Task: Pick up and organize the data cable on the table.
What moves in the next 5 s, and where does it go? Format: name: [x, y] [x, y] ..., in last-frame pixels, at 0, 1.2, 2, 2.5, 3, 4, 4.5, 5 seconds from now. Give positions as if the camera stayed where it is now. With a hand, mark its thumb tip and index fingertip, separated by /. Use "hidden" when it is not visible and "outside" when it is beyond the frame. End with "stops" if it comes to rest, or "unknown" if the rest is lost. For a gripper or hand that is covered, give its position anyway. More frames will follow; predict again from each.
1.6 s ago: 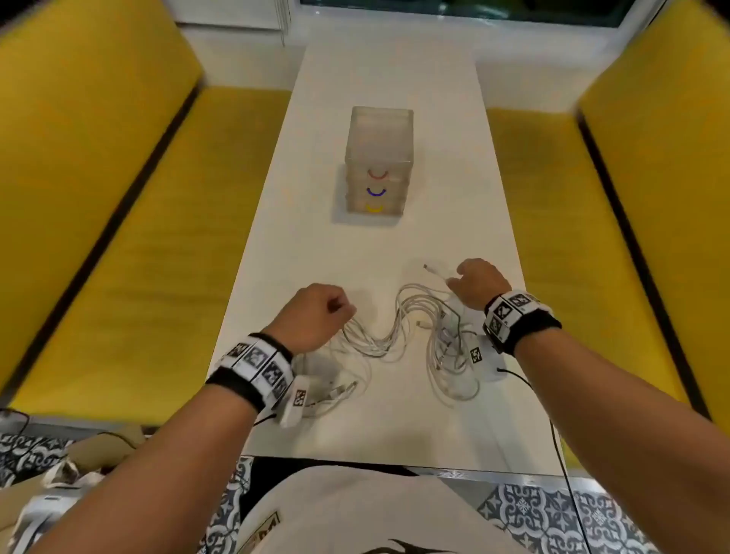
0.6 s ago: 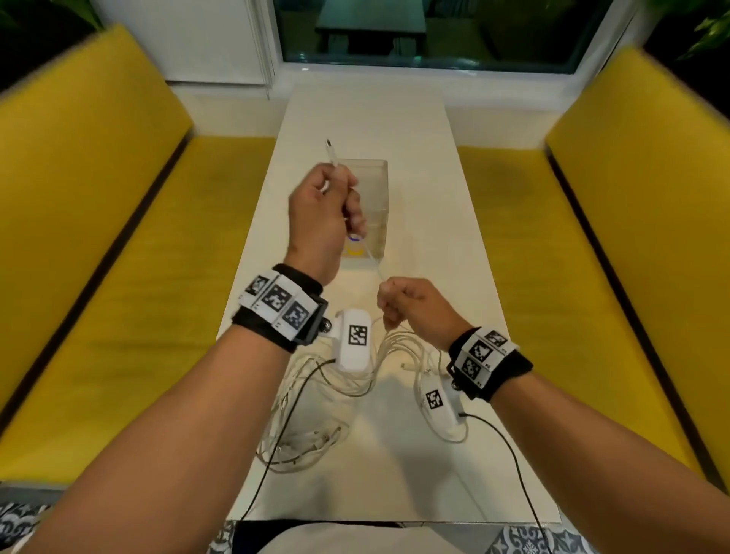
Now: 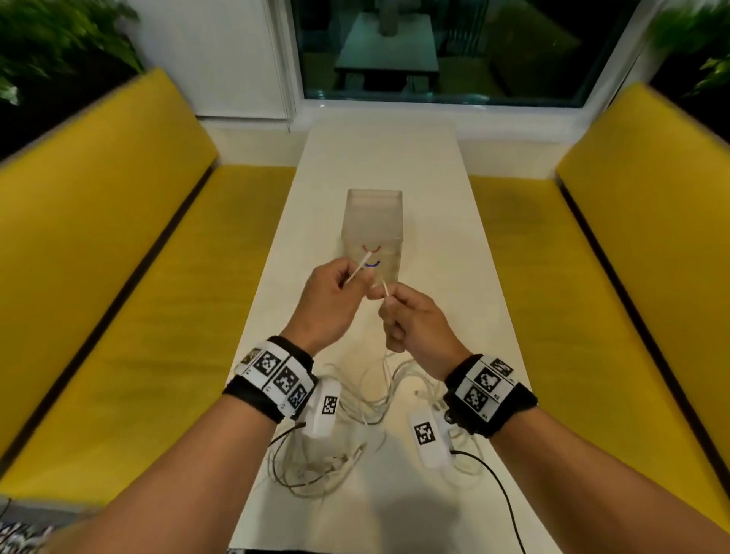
bunch of white data cables: [365, 394] [362, 408] [362, 401] [386, 393] [385, 394] [396, 373] [400, 372] [412, 367]
left hand: [370, 270]/[361, 289] [305, 188]/[308, 228] [335, 258]/[337, 287] [309, 265]/[329, 279] [329, 290]/[348, 299] [369, 304]/[384, 314] [396, 323]/[400, 343] [417, 315]/[417, 338]
right hand: [388, 300]/[375, 304] [370, 382]/[374, 414] [372, 321]/[364, 344] [451, 264]/[437, 250] [427, 377]/[427, 382] [431, 340]/[434, 342] [430, 304]/[431, 309] [420, 296]/[426, 302]

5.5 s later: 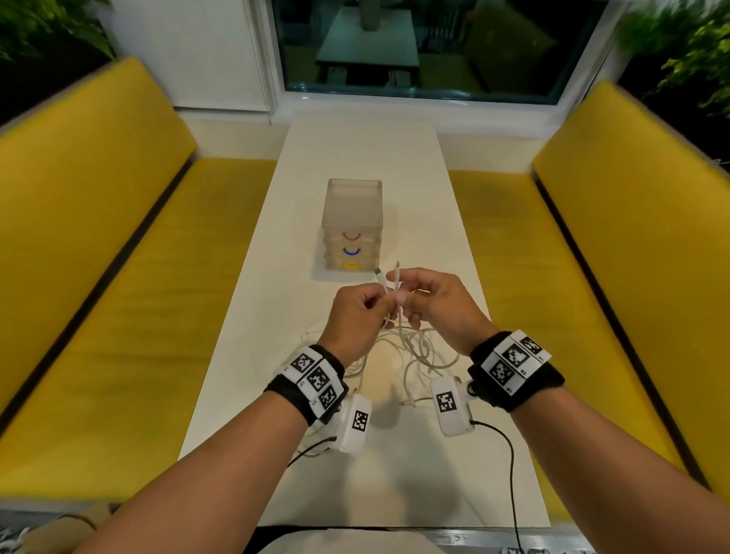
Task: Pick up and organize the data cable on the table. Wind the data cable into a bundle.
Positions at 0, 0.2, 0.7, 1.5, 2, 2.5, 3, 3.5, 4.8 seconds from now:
bunch of white data cables: [394, 348] [382, 357] [385, 363] [378, 352] [371, 361] [362, 362] [373, 358] [362, 353] [375, 358]
left hand: [394, 292]/[390, 315] [384, 271]/[393, 286] [381, 271]/[390, 281] [373, 262]/[369, 283] [365, 270]/[366, 281] [284, 218]/[296, 239] [379, 279]/[377, 293] [325, 218]/[338, 235] [301, 243]/[305, 267]
right hand: [396, 299]/[389, 280] [392, 340]/[392, 334] [381, 322]/[378, 315] [401, 297]/[402, 317] [393, 309]/[395, 329] [414, 318]/[409, 339] [381, 313]/[378, 331] [377, 364]/[378, 380] [438, 263]/[435, 255]

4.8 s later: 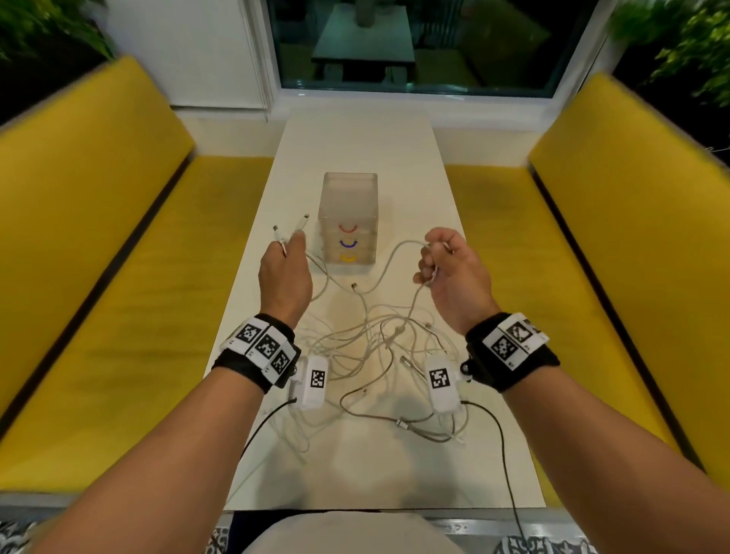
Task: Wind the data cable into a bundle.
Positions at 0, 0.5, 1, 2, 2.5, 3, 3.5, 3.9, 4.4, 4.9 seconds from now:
bunch of white data cables: [371, 343] [370, 346] [373, 343] [381, 347] [370, 335] [360, 336] [374, 343] [355, 329] [377, 350] [363, 341]
left hand: [297, 232]/[301, 255] [293, 235]/[303, 249] [313, 244]/[317, 263] [371, 260]/[376, 278] [313, 226]/[327, 240] [266, 198]/[285, 216] [376, 257]/[365, 285] [289, 193]/[293, 209] [383, 271]/[363, 301] [323, 207]/[336, 228]
right hand: [431, 249]/[428, 241] [431, 270]/[410, 261] [412, 367]/[418, 364] [380, 269]/[378, 278] [373, 290]/[377, 300] [391, 324]/[399, 351] [375, 278]/[370, 301] [383, 330]/[391, 359] [382, 295]/[381, 312] [389, 332]/[395, 360]

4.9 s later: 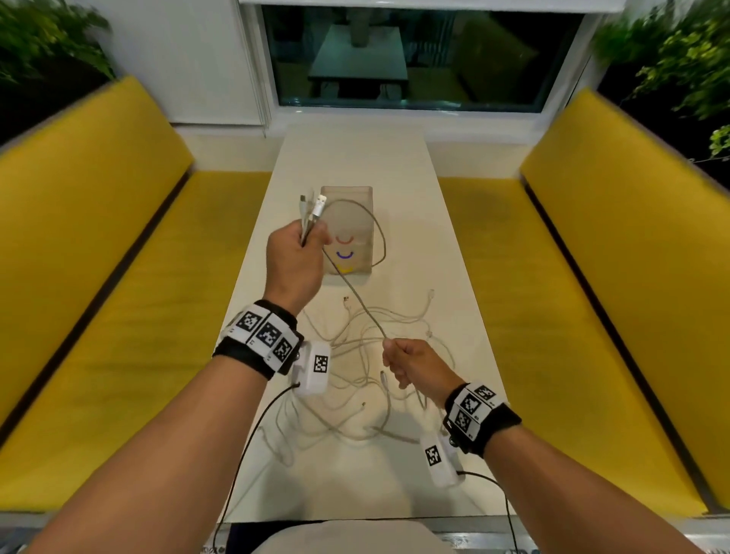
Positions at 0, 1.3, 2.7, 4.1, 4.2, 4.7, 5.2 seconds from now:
bunch of white data cables: [359, 348] [373, 361] [374, 340] [369, 362] [368, 358] [366, 362] [360, 357]
left hand: [319, 220]/[332, 239] [332, 249]/[337, 264] [359, 265]/[377, 275] [299, 193]/[306, 214] [335, 213]/[328, 236] [335, 204]/[345, 224] [293, 147]/[299, 160]
right hand: [385, 340]/[391, 367] [420, 260]/[418, 248] [384, 268]/[387, 264] [398, 321]/[393, 332] [396, 296]/[387, 302] [366, 281]/[359, 298] [385, 347]/[379, 358]

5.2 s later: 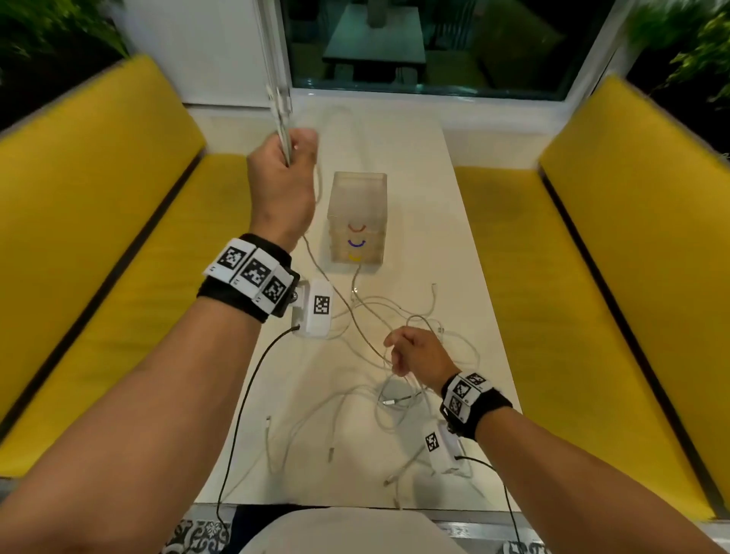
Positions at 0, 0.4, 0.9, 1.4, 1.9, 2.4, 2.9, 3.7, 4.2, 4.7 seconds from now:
bunch of white data cables: [371, 348] [381, 341] [389, 338] [385, 335] [388, 336] [390, 327] [386, 324] [386, 314] [382, 327] [372, 312]
left hand: [310, 129]/[316, 142] [391, 219]/[369, 241] [334, 156]/[336, 182] [354, 236]/[334, 214] [325, 214]/[320, 220] [327, 217]/[326, 232] [319, 231]/[319, 243] [367, 216]/[386, 230] [298, 166]/[315, 185] [263, 121]/[284, 145]
right hand: [396, 339]/[389, 350] [394, 251]/[385, 265] [399, 281]/[390, 293] [465, 257]/[459, 257] [458, 291]/[461, 270] [356, 413]/[332, 411] [350, 385]/[343, 387] [376, 235]/[385, 231] [391, 300]/[404, 315] [416, 294]/[416, 324]

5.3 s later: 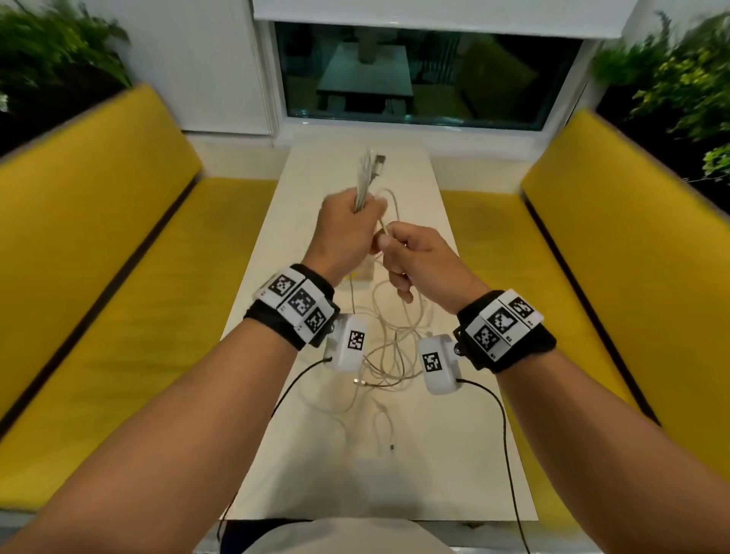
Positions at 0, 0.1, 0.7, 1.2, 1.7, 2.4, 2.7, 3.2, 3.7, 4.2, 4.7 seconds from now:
bunch of white data cables: [386, 326] [384, 319] [386, 315] [356, 314] [368, 303] [356, 299] [356, 299] [360, 316] [384, 323] [392, 322] [372, 302]
left hand: [378, 200]/[371, 215] [360, 165]/[354, 180] [308, 196]/[312, 211] [298, 215]/[302, 227] [295, 233]/[298, 246] [295, 243]/[299, 256] [289, 246]/[291, 260] [309, 252]/[316, 264] [362, 261]/[376, 280] [367, 224]/[378, 246] [249, 98]/[272, 125]
right hand: [381, 237]/[380, 256] [390, 240]/[387, 262] [428, 279]/[428, 276] [369, 310]/[384, 291] [324, 357]/[318, 356] [289, 349]/[287, 345] [302, 366]/[306, 370] [383, 282]/[381, 299] [372, 257]/[377, 278] [381, 251]/[390, 288] [403, 317]/[417, 337]

